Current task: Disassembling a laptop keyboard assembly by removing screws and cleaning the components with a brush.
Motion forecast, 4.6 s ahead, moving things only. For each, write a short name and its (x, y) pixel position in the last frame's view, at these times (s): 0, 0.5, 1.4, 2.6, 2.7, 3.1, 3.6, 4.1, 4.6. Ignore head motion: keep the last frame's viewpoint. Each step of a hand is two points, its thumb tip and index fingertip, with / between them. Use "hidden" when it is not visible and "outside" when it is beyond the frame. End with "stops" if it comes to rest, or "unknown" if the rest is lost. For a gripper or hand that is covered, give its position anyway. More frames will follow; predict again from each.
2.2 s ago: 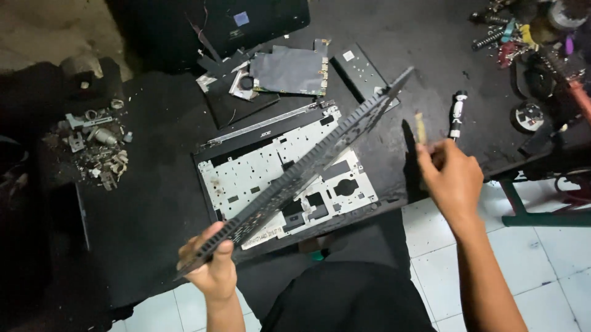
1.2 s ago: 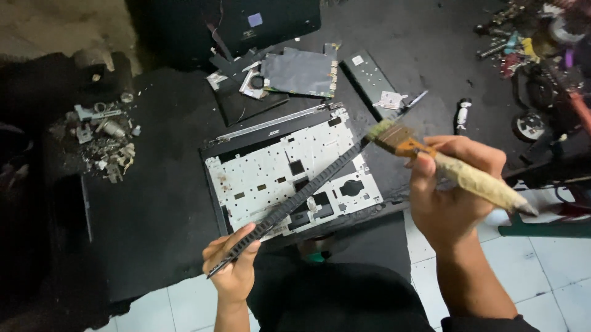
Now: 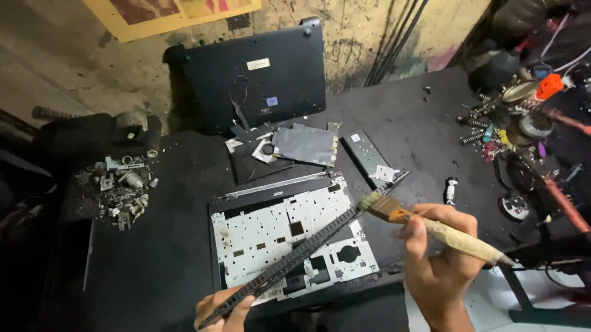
black laptop palmrest with keyboard grid: (309, 247) (313, 252) (314, 247) (337, 224) (341, 221) (314, 244) (315, 238) (268, 259) (301, 280)
wooden-handled paintbrush: (432, 229) (347, 305) (455, 206) (250, 286) (261, 285) (411, 179) (399, 283) (507, 262) (474, 250)
left hand: (250, 297)/(249, 294) (244, 299)/(244, 298) (251, 297)/(247, 294) (257, 292)/(261, 283) (257, 292)/(261, 283) (258, 295)/(258, 287) (237, 289)/(229, 288) outside outside
right hand: (414, 225)/(427, 217) (348, 278)/(347, 298) (437, 195)/(446, 199) (229, 288)/(256, 282) (238, 282)/(261, 276) (409, 170)/(427, 174) (385, 283)/(389, 290) (502, 254)/(502, 264) (468, 241)/(469, 252)

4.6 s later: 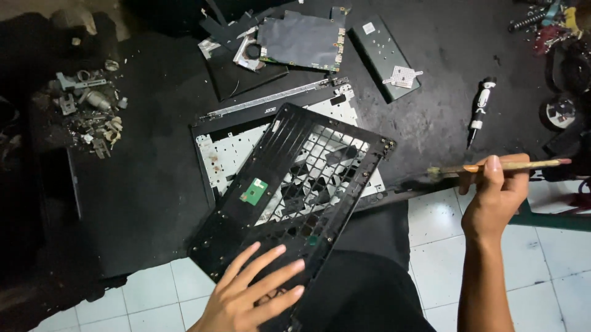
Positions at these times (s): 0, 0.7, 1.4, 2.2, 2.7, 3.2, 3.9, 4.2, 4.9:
black laptop palmrest with keyboard grid: (291, 207) (295, 195) (293, 192) (299, 184) (301, 184) (300, 184) (299, 186) stops
wooden-handled paintbrush: (499, 167) (442, 149) (447, 148) (393, 188) (337, 265) (361, 212) (333, 248) (352, 226) (371, 201)
left hand: (281, 323)/(305, 283) (270, 277)/(314, 251) (270, 277)/(315, 247) (274, 273)/(311, 240) (275, 274)/(309, 237) stops
right hand: (494, 157)/(492, 169) (438, 137)/(441, 163) (447, 137)/(464, 170) (382, 190)/(391, 191) (324, 272)/(332, 263) (344, 212)/(359, 216) (318, 251)/(342, 253) (340, 225)/(356, 230) (359, 199)/(375, 204)

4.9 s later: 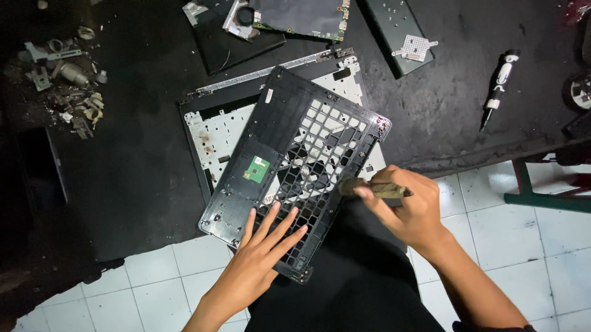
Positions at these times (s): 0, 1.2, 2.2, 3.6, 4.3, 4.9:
black laptop palmrest with keyboard grid: (295, 173) (292, 173) (287, 178) (182, 131) (241, 171) (273, 165)
wooden-handled paintbrush: (374, 189) (319, 236) (377, 169) (451, 127) (452, 114) (452, 114)
left hand: (272, 264)/(308, 226) (266, 263)/(305, 228) (262, 262)/(302, 222) (50, 235)/(106, 201) (107, 205)/(154, 185) (188, 204)/(200, 203)
right hand: (360, 187)/(378, 192) (311, 245)/(327, 246) (360, 175)/(378, 180) (452, 104)/(477, 140) (377, 169)/(353, 155) (408, 163)/(395, 160)

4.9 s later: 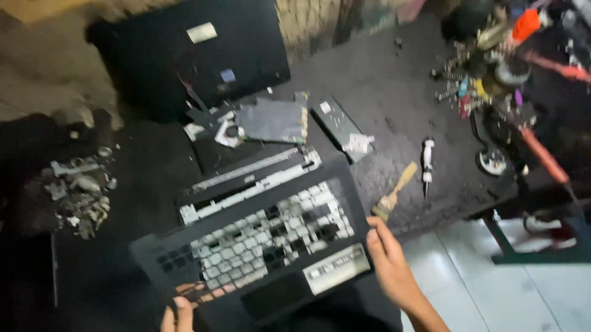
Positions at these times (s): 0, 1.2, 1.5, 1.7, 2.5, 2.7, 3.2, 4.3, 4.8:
black laptop palmrest with keyboard grid: (260, 247) (282, 217) (287, 213) (285, 218) (286, 212) stops
left hand: (178, 297)/(190, 295) (184, 247)/(193, 239) (185, 247)/(194, 243) (188, 251)/(209, 257) (192, 257)/(213, 256) (193, 256)/(214, 255) (191, 257)/(212, 252) (192, 257)/(212, 254) (195, 254)/(212, 251)
right hand: (371, 232)/(362, 230) (361, 210)/(363, 199) (365, 209)/(371, 216) (365, 212)/(373, 221) (364, 207)/(365, 204) (363, 207)/(364, 206) (358, 201)/(365, 215) (363, 203)/(367, 210) (363, 205)/(366, 206)

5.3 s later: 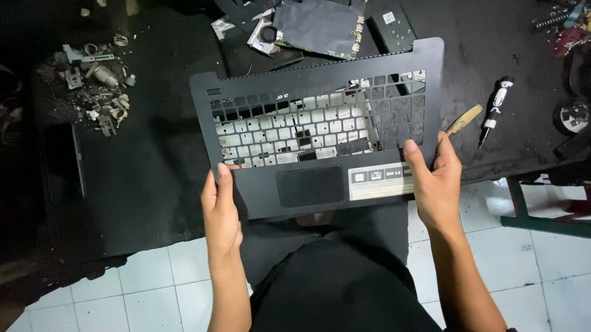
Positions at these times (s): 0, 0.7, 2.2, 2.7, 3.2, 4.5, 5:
black laptop palmrest with keyboard grid: (320, 133) (261, 130) (132, 110) (173, 133) hidden hidden (144, 169)
silver perforated metal keyboard plate: (300, 141) (300, 141) (303, 148) (307, 143) (303, 144) (307, 157) (305, 162)
left hand: (219, 166)/(238, 167) (226, 186)/(212, 163) (159, 202)/(161, 177) (212, 197)/(175, 190) unknown
right hand: (412, 138)/(415, 147) (331, 200)/(350, 165) (317, 212)/(314, 180) (318, 212)/(314, 175) (317, 213)/(311, 176) (359, 185)/(363, 169) (387, 179)/(399, 166)

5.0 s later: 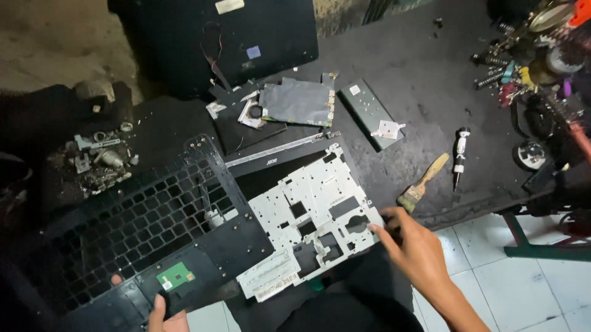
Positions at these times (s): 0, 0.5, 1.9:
black laptop palmrest with keyboard grid: (143, 240) (157, 231) (182, 227)
left hand: (149, 295)/(141, 290) (161, 286)/(123, 272) (186, 275)/(180, 259)
right hand: (373, 230)/(382, 216) (394, 238)/(408, 244) (403, 293)/(401, 303)

